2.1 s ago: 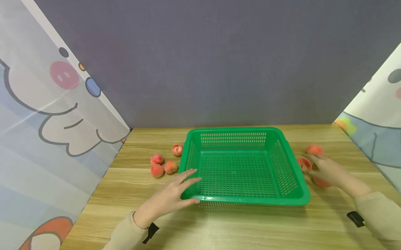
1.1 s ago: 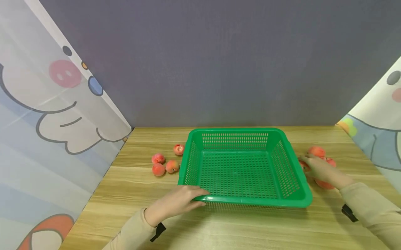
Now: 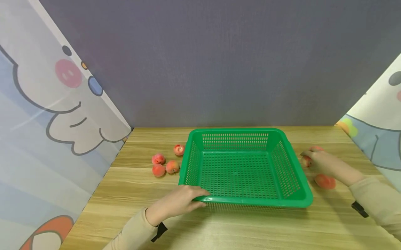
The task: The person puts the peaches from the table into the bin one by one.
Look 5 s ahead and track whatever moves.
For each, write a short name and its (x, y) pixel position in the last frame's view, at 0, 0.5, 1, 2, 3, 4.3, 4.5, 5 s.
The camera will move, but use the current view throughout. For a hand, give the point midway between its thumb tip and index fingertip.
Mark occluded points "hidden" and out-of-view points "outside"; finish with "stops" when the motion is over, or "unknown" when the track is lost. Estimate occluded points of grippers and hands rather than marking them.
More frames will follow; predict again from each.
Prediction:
peach: (306, 161) (310, 155) (308, 144) (264, 139) (226, 146) (207, 154) stops
right hand: (311, 164) (314, 158) (312, 146) (266, 142) (226, 152) (207, 158) stops

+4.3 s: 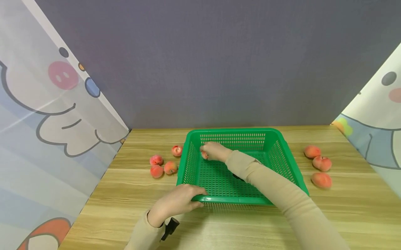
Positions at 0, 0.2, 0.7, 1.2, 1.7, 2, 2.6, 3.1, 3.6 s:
right hand: (205, 158) (204, 159) (204, 160) (202, 160) (200, 160) (199, 157) (207, 154) (226, 155) (252, 145)

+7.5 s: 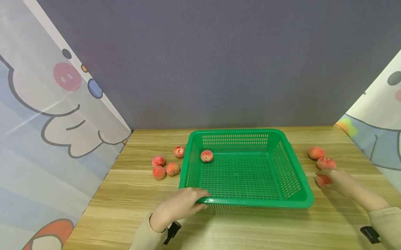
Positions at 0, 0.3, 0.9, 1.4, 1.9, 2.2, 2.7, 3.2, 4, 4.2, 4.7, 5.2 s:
peach: hidden hidden hidden (330, 166) (323, 155) (315, 149) (304, 140) (288, 136) (249, 142) (242, 144) (226, 147) (215, 155)

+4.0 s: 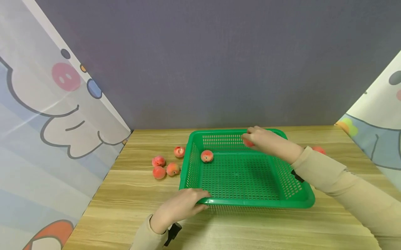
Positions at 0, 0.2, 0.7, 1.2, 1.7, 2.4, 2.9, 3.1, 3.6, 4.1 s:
peach: (250, 142) (243, 143) (226, 147) (215, 155) (210, 163) (206, 169) (205, 172) (204, 173) stops
right hand: (250, 146) (242, 147) (224, 154) (213, 161) (207, 169) (203, 175) (202, 178) (201, 179) stops

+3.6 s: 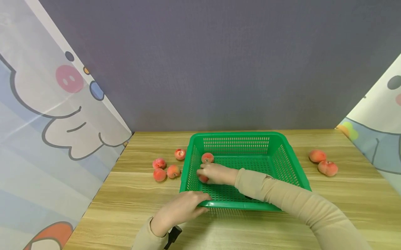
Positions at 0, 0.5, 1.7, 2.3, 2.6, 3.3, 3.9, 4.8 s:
right hand: (202, 183) (200, 184) (200, 181) (202, 169) (206, 160) (233, 143) (260, 132) (300, 130)

